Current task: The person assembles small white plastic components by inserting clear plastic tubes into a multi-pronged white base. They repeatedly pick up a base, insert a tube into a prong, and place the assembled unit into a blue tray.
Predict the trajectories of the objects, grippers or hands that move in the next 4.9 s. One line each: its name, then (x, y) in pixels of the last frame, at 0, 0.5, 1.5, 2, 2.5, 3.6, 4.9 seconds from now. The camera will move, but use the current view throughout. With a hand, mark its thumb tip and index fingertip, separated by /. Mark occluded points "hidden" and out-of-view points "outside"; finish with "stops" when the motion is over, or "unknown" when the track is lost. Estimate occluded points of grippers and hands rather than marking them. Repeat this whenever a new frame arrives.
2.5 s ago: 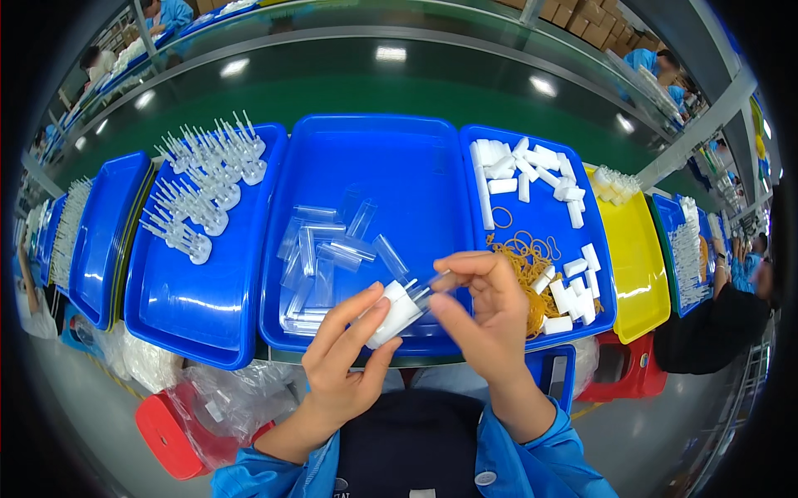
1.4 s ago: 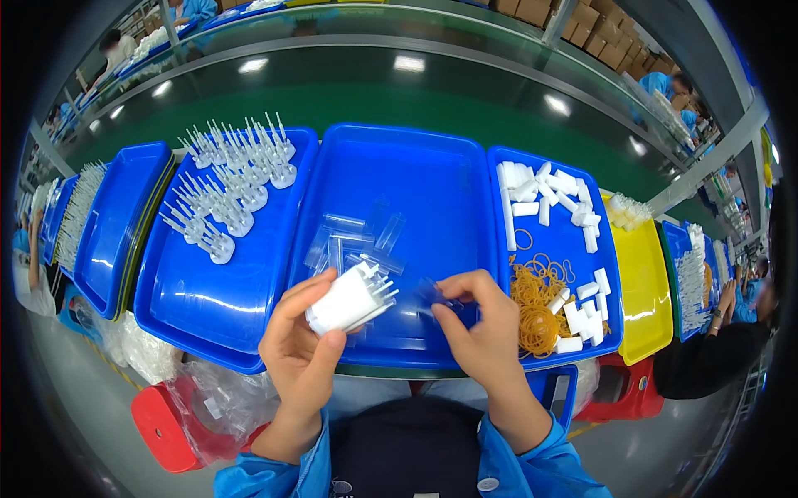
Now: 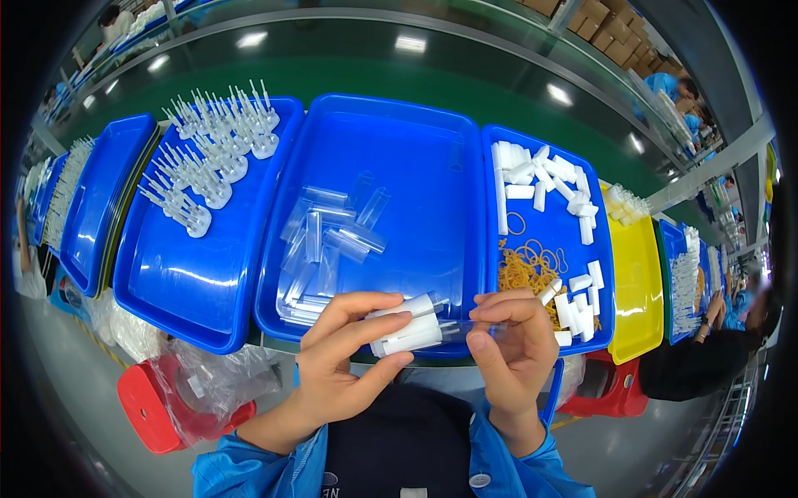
white pronged base assembly with sleeves: (405, 326) (405, 323) (412, 312) (437, 320) (428, 328) (397, 296) (407, 307)
left hand: (407, 355)/(406, 317) (406, 354)/(410, 332) (402, 355)/(388, 293) (402, 318)/(436, 285) (393, 306)/(439, 298) (385, 303)/(402, 261) (401, 318)/(404, 274)
right hand: (465, 336)/(481, 315) (457, 334)/(477, 309) (409, 351)/(445, 286) (424, 346)/(473, 285) (415, 359)/(456, 287) (527, 252)/(539, 255) (537, 286)/(547, 280)

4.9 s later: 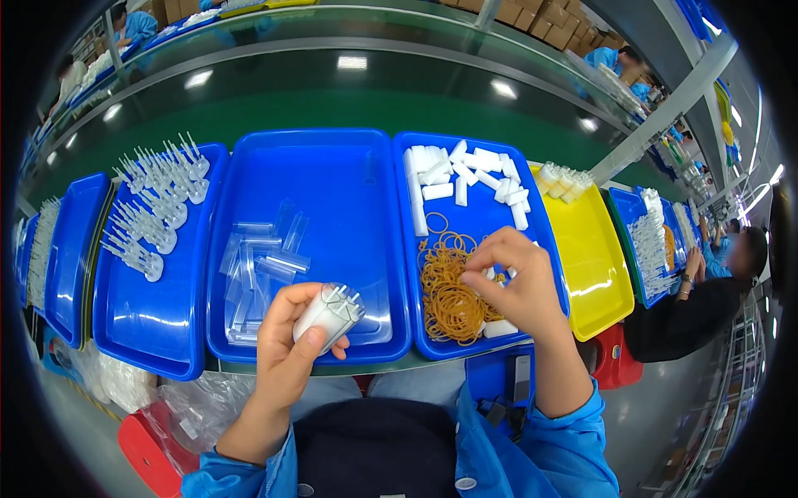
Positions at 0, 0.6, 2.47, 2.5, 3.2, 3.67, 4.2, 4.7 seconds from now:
white pronged base assembly with sleeves: (328, 317) (331, 321) (288, 332) (280, 323) (379, 344) (382, 343) (607, 202) (602, 199)
tan rubber band: (466, 271) (487, 247) (345, 326) (341, 324) (384, 342) (358, 355) hidden hidden
left hand: (318, 328)/(326, 288) (325, 334)/(330, 292) (273, 325)/(312, 308) (261, 317)/(295, 298) (381, 363)/(379, 341) (326, 338)/(371, 301) (383, 364)/(374, 308) (310, 339)/(300, 302)
right hand: (467, 279)/(477, 272) (494, 259)/(498, 262) (390, 381)/(379, 370) (396, 383)/(383, 382) (383, 364)/(394, 300) (360, 374)/(377, 292) (588, 193)/(605, 196) (598, 210)/(601, 205)

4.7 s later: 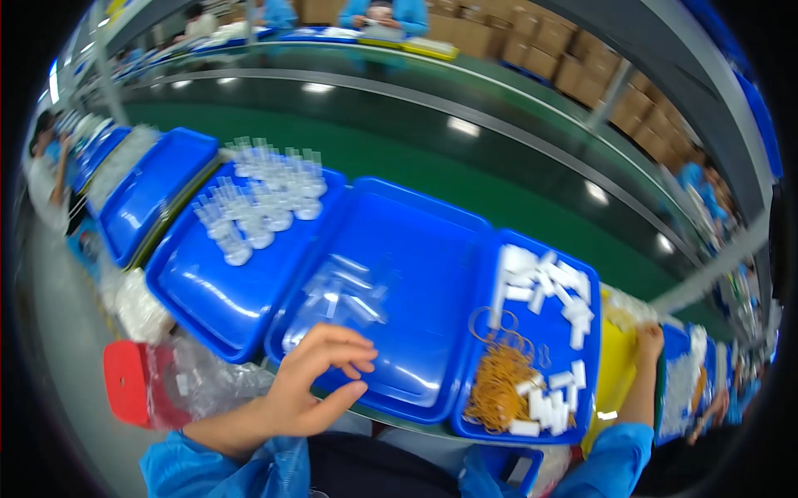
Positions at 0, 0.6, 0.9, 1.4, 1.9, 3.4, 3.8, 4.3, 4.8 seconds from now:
white pronged base assembly with sleeves: (646, 320) (637, 305) stops
white multi-pronged base: (231, 244) (218, 247) (218, 284) (359, 372) (390, 398) (409, 417) (404, 412) (396, 403) (394, 398)
white plastic insert: hidden hidden (534, 292) (535, 297) (481, 396) (430, 422) (417, 418) (408, 410) (408, 410)
white plastic insert: hidden hidden hidden hidden (500, 300) (500, 300) (500, 300) (510, 296) (477, 382)
left hand: (363, 384)/(370, 353) (232, 270)/(216, 247) (230, 309)/(216, 273) (353, 394)/(355, 350) (378, 416)/(385, 372) (396, 437)/(407, 403) (395, 430)/(405, 398) (380, 422)/(384, 393) (381, 419)/(387, 376)
right hand: (640, 329)/(643, 325) (572, 289)/(575, 277) (529, 306)/(531, 297) (537, 309)/(544, 294) (484, 404)/(492, 397) (442, 435)/(446, 424) (433, 427)/(435, 423) (517, 301)/(518, 294) (494, 384)/(499, 368)

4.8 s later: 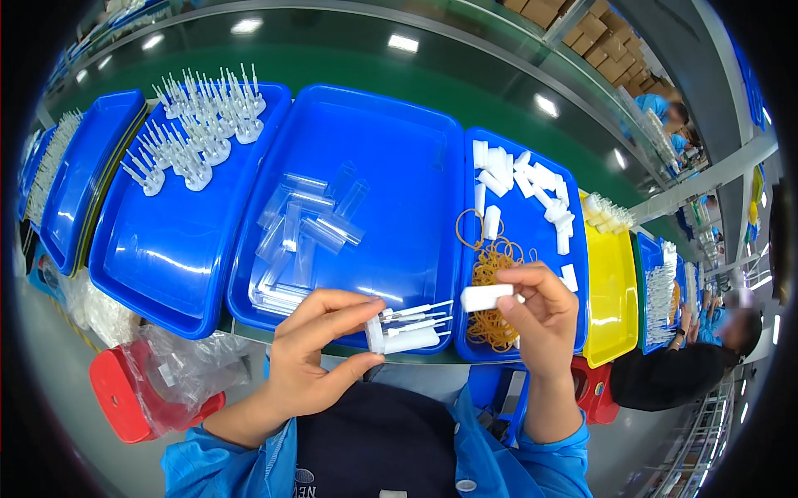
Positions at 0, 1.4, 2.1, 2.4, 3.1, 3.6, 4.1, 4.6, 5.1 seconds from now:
white multi-pronged base: (397, 330) (406, 339) (397, 336) (394, 336) (392, 330) (390, 333) (398, 339) (410, 346) (403, 337)
white plastic insert: (487, 298) (419, 339) (410, 343) (409, 343) (408, 336) (410, 337) hidden hidden hidden
white plastic insert: (491, 222) (491, 222) (513, 234) (504, 231) (492, 311) (471, 319) (458, 332) (426, 345) (416, 336)
left hand: (381, 357)/(381, 304) (392, 363)/(401, 313) (380, 357)/(386, 326) (378, 357)/(384, 326) (376, 357)/(375, 304) (375, 357)/(372, 307) (381, 359)/(386, 310) (391, 366)/(403, 319) (388, 359)/(393, 318)
right hand: (499, 300)/(504, 281) (441, 348)/(440, 338) (514, 251)/(515, 235) (503, 244)/(500, 225) (479, 314)/(486, 305) (468, 328)/(476, 315) (470, 335)/(473, 320) (440, 347)/(445, 330) (484, 262)/(478, 253)

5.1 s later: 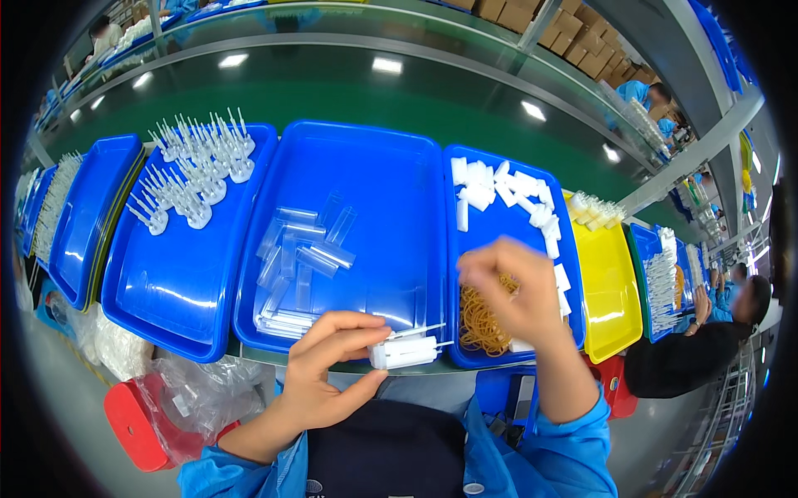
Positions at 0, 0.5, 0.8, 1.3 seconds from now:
white multi-pronged base: (399, 350) (380, 338) (381, 335) (402, 345)
white plastic insert: (409, 347) (379, 321) (382, 316) (408, 327)
white plastic insert: (463, 215) (487, 227) (478, 297) (455, 333)
left hand: (387, 372)/(389, 332) (370, 367)/(363, 319) (369, 362)/(358, 313) (384, 372)/(380, 319)
right hand: (473, 273)/(466, 266) (491, 240)/(493, 223) (475, 308)/(483, 294) (464, 340)/(469, 330)

